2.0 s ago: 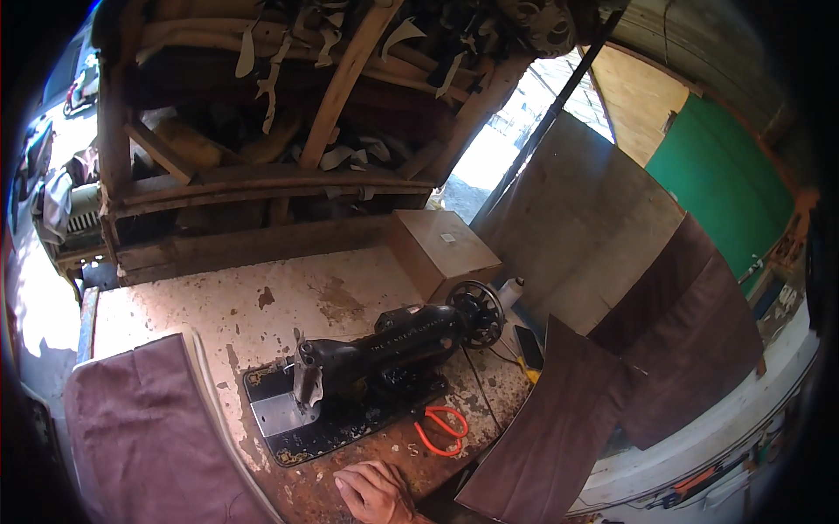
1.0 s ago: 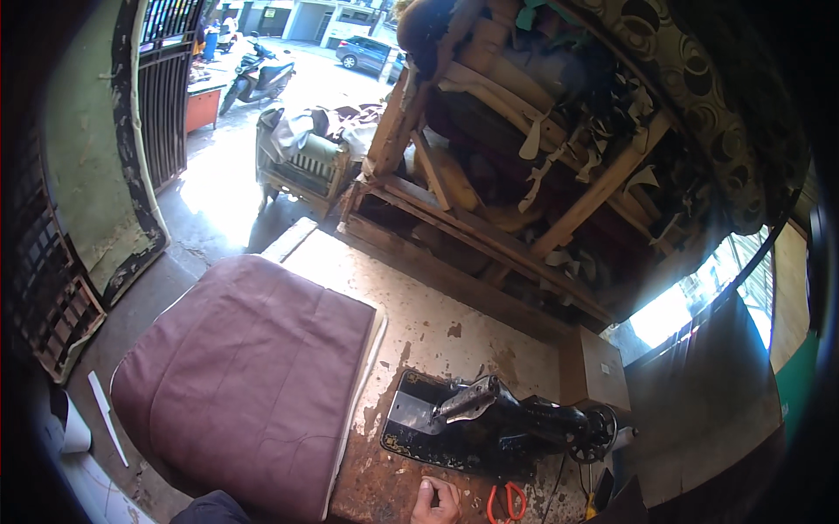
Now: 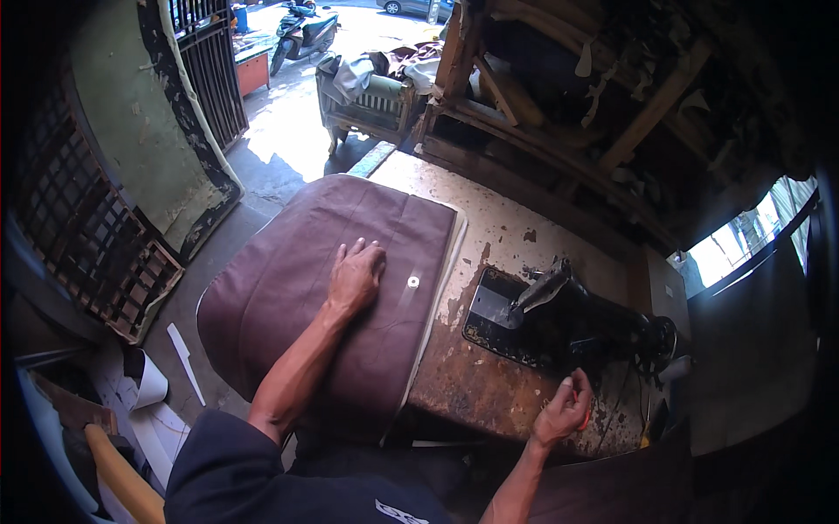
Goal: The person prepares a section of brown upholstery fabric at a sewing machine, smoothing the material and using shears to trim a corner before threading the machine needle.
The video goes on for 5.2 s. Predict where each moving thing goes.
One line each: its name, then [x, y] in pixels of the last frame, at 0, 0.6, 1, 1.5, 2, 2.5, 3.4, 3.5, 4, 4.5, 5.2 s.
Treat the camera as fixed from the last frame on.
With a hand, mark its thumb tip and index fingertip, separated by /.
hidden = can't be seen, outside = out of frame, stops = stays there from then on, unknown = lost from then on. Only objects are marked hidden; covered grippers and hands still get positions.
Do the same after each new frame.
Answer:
small round metal bobbin: [413, 282] [413, 282] [413, 282] [413, 282] [413, 282] [413, 282] [413, 282] [413, 282] [413, 282] [413, 282] [443, 320]
thin white sewing thread: hidden hidden hidden hidden hidden hidden [540, 371] [537, 355] [519, 367] [453, 358] [492, 364]
left hand: [381, 266]/[380, 254] [443, 333]/[461, 321] [432, 513]/[439, 510] [459, 436]/[468, 430] [342, 359]/[333, 365] [448, 403]/[456, 402] [475, 379]/[483, 358] [470, 378]/[479, 357] [460, 375]/[462, 374] [441, 358]/[448, 356] [404, 295]/[405, 285]
right hand: [573, 382]/[581, 373] [565, 403]/[561, 390] [429, 511]/[425, 516] outside outside [434, 438]/[475, 403] [551, 371]/[541, 355] [557, 361]/[545, 342] [580, 365]/[584, 351] [450, 378]/[455, 355] [493, 366]/[493, 356]

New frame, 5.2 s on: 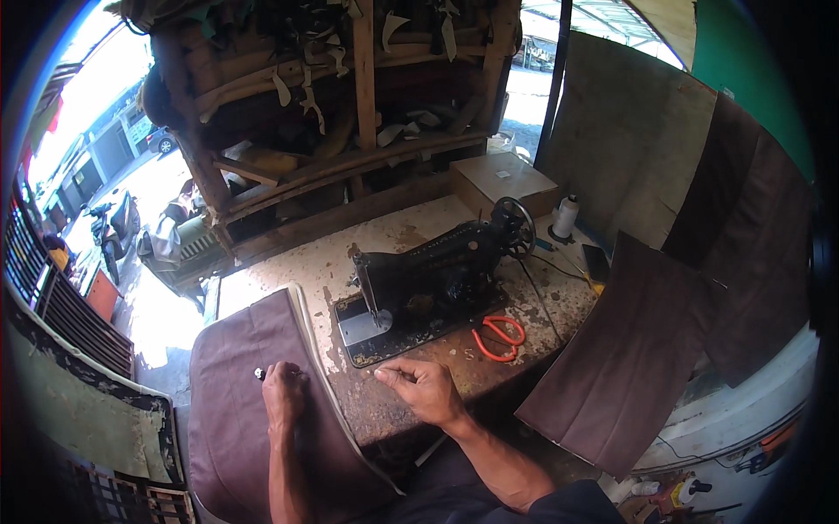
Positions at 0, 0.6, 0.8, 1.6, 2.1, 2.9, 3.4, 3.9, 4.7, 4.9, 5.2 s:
small round metal bobbin: [322, 373] [360, 384] [362, 388] [376, 395] [366, 392] [371, 421] [369, 417] [402, 410] [498, 254] [499, 253] [509, 250]
thin white sewing thread: [378, 373] [370, 382] [369, 382] [381, 383] [384, 385] [370, 411] [373, 422] [406, 411] hidden hidden hidden
left hand: [301, 377]/[295, 370] [353, 388]/[345, 367] [356, 392]/[348, 369] [368, 398]/[357, 372] [361, 395]/[360, 390] [367, 417]/[370, 415] [363, 412]/[365, 410] [393, 409]/[396, 405] [488, 252]/[491, 251] [491, 249]/[493, 249] [498, 247]/[502, 248]
right hand: [377, 374]/[376, 367] [376, 383]/[372, 381] [376, 382]/[373, 379] [384, 380]/[383, 374] [393, 386]/[392, 383] [374, 407]/[373, 403] [383, 425]/[380, 421] [410, 413]/[405, 407] [503, 421]/[504, 419] [496, 423]/[496, 420] [549, 403]/[550, 380]

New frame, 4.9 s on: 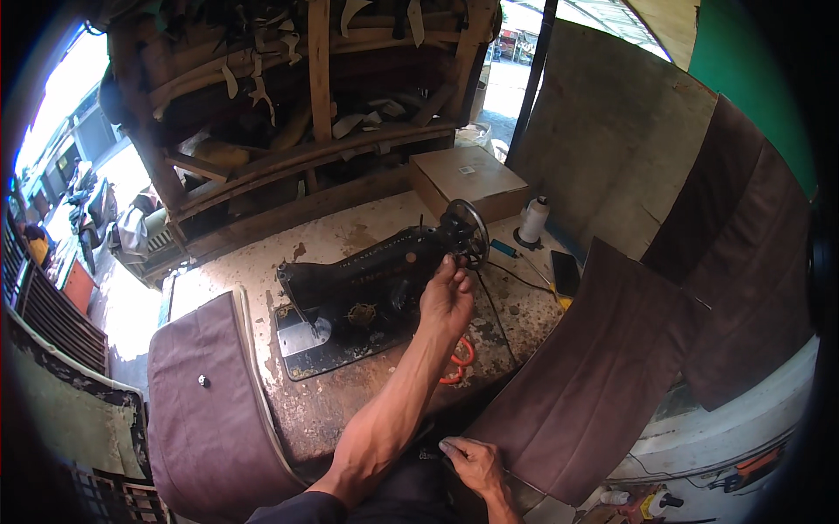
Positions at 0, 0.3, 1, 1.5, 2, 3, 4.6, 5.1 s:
left hand: [446, 255]/[449, 254] [455, 253]/[460, 254] [456, 259]/[470, 264] [478, 313]/[483, 313] stops
right hand: [446, 443]/[447, 438] [501, 431]/[505, 405] [471, 240]/[459, 227] [478, 246]/[464, 231] stops

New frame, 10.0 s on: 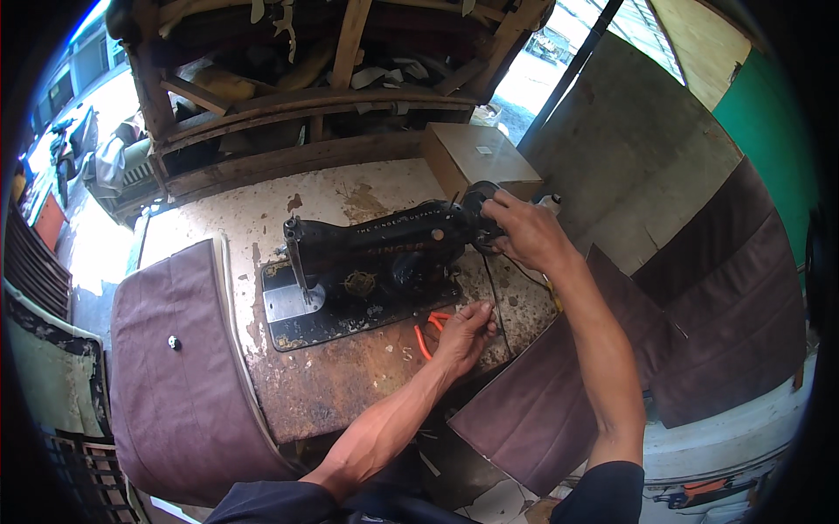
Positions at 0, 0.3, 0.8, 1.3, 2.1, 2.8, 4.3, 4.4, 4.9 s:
orange-handled shears: [427, 326] [427, 326] [427, 326] [427, 326] [427, 326] [427, 326] [427, 326] [427, 326] [402, 343]
small round metal bobbin: hidden hidden hidden hidden [292, 353] [276, 400] hidden hidden hidden
silver metal bobbin case: [173, 343] [173, 343] [173, 343] [173, 343] [203, 383] [248, 430] hidden hidden [214, 483]
left hand: [486, 305]/[490, 305] [485, 305]/[488, 306] [453, 274]/[471, 276] [460, 255]/[456, 248] [188, 334]/[183, 324] [278, 409]/[262, 391] unknown
right hand: [501, 245]/[491, 212] [500, 245]/[490, 212] [488, 227]/[486, 210] [503, 216]/[502, 207] [297, 361]/[292, 345] [279, 387]/[276, 384] outside outside [423, 373]/[410, 331]

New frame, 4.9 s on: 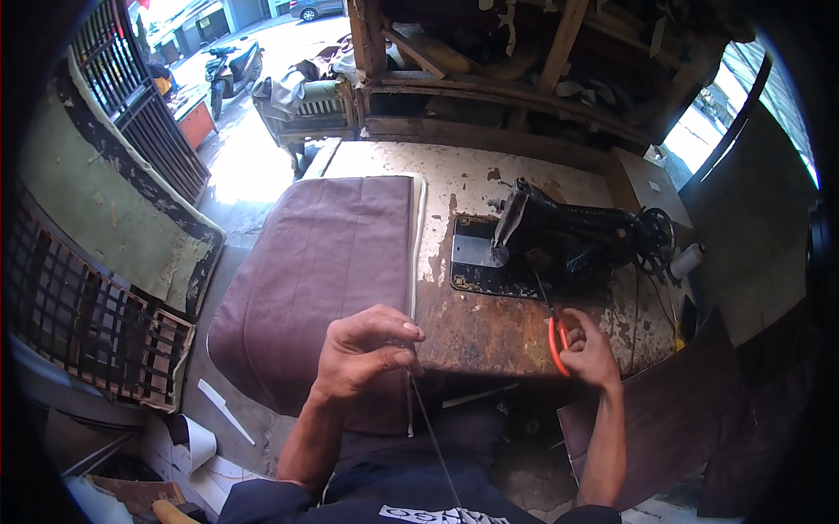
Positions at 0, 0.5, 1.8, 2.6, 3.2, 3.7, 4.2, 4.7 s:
orange-handled shears: [554, 324] [535, 364] [574, 330] stops
thin white sewing thread: [435, 443] [480, 370] hidden hidden hidden [554, 372] [632, 227] [635, 268]
left hand: [406, 357]/[411, 336] [477, 365]/[486, 355] [486, 406]/[486, 403] [482, 370]/[480, 367] [494, 381]/[491, 377] [565, 386]/[572, 343] [627, 193]/[625, 186] [486, 157]/[495, 162]
right hand: [562, 355]/[565, 316] [507, 396]/[538, 336] [563, 345]/[568, 340] [558, 341]/[564, 334] [596, 384]/[562, 372] [554, 379]/[562, 369] [636, 271]/[638, 262] [631, 289]/[634, 271]

